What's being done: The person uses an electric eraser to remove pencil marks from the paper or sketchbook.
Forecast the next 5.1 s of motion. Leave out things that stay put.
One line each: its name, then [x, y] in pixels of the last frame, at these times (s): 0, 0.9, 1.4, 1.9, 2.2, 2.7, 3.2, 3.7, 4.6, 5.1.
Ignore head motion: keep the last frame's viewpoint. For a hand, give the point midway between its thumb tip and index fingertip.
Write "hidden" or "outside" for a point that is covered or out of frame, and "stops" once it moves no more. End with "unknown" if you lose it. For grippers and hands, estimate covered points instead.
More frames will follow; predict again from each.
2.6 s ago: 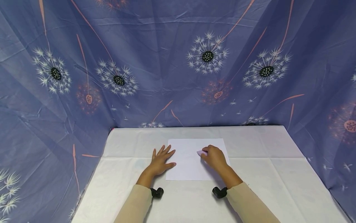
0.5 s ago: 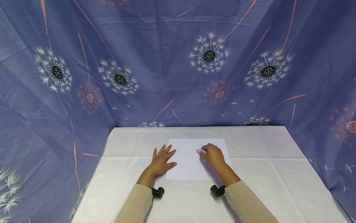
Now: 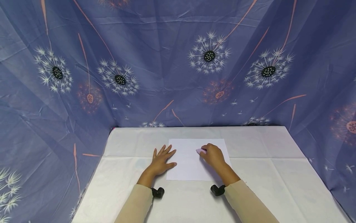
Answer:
lilac electric eraser: [202, 151] [202, 150] [202, 150] [202, 150] [202, 150] [204, 148] [204, 148] [208, 146] stops
right hand: [203, 152] [203, 150] [204, 149] [204, 149] [204, 149] [206, 147] [206, 147] [209, 146] stops

